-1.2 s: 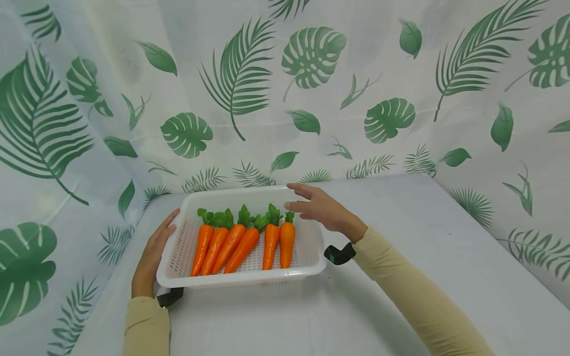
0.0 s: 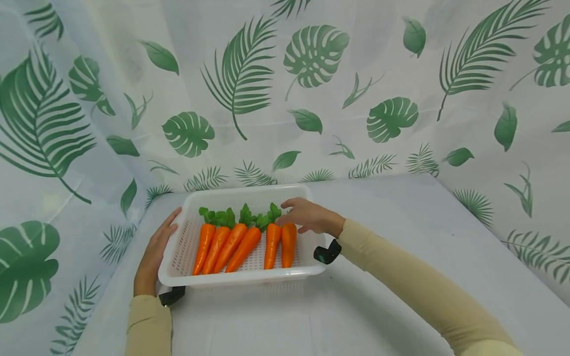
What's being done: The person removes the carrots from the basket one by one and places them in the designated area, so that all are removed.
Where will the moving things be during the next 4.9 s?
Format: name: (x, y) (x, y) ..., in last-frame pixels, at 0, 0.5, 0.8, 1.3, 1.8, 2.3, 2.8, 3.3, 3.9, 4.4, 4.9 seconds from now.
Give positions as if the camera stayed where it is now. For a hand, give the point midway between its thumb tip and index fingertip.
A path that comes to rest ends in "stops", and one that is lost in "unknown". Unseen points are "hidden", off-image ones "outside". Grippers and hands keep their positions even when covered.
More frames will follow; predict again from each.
light orange carrot with green top: (289, 242) (289, 242) (289, 242) (282, 244) (283, 244) (283, 245) (282, 242) (282, 232) (286, 226) (291, 230) (292, 229)
right hand: (288, 216) (287, 217) (287, 222) (284, 226) (282, 228) (282, 228) (281, 227) (282, 215) (286, 206) (290, 209) (292, 207)

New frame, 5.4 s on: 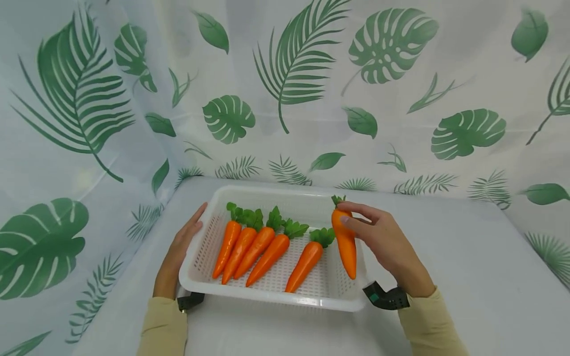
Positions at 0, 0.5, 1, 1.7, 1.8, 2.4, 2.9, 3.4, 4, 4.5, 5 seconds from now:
light orange carrot with green top: (345, 239) (396, 238) (403, 252) (388, 262) (386, 263) (381, 266) (381, 268) (380, 273) stops
right hand: (349, 213) (394, 209) (399, 226) (386, 238) (383, 241) (380, 245) (379, 243) (390, 226) (388, 210) (361, 211) (344, 217)

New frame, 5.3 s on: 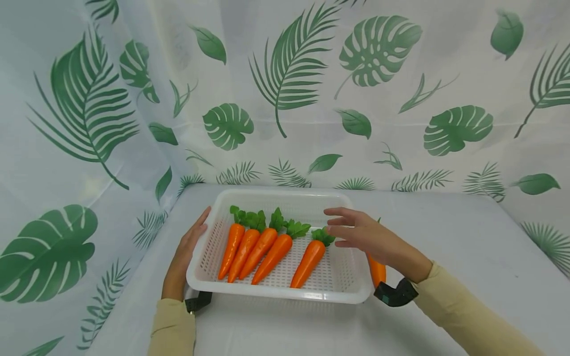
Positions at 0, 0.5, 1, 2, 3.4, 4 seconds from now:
right hand: (333, 221) (327, 228) (323, 234) (313, 235) (301, 235) (300, 238)

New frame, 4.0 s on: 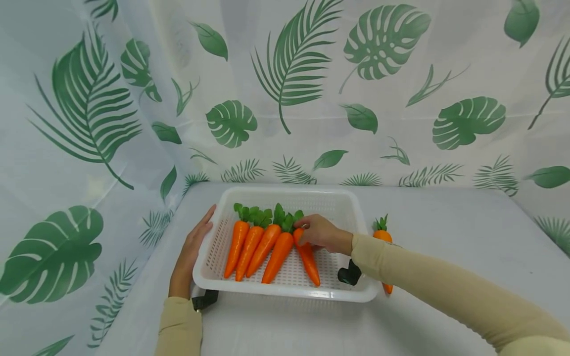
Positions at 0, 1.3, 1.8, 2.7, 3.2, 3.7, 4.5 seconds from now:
deep orange carrot with green leaves: (306, 254) (308, 245) (307, 243) (315, 239) (323, 236) (334, 233) (354, 230)
right hand: (306, 236) (310, 227) (309, 225) (318, 218) (326, 213) (336, 208) (356, 205)

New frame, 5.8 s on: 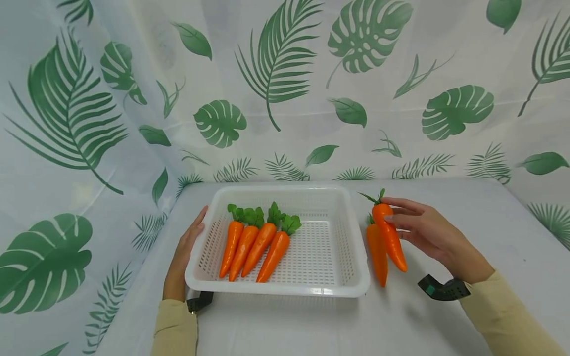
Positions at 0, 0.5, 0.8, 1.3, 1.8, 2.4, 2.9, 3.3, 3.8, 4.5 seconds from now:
deep orange carrot with green leaves: (389, 234) (400, 242) (401, 245) (405, 248) (405, 251) (401, 252) stops
right hand: (392, 207) (402, 216) (403, 221) (407, 224) (409, 227) (405, 228) (402, 229) (400, 229) (400, 228) (403, 225)

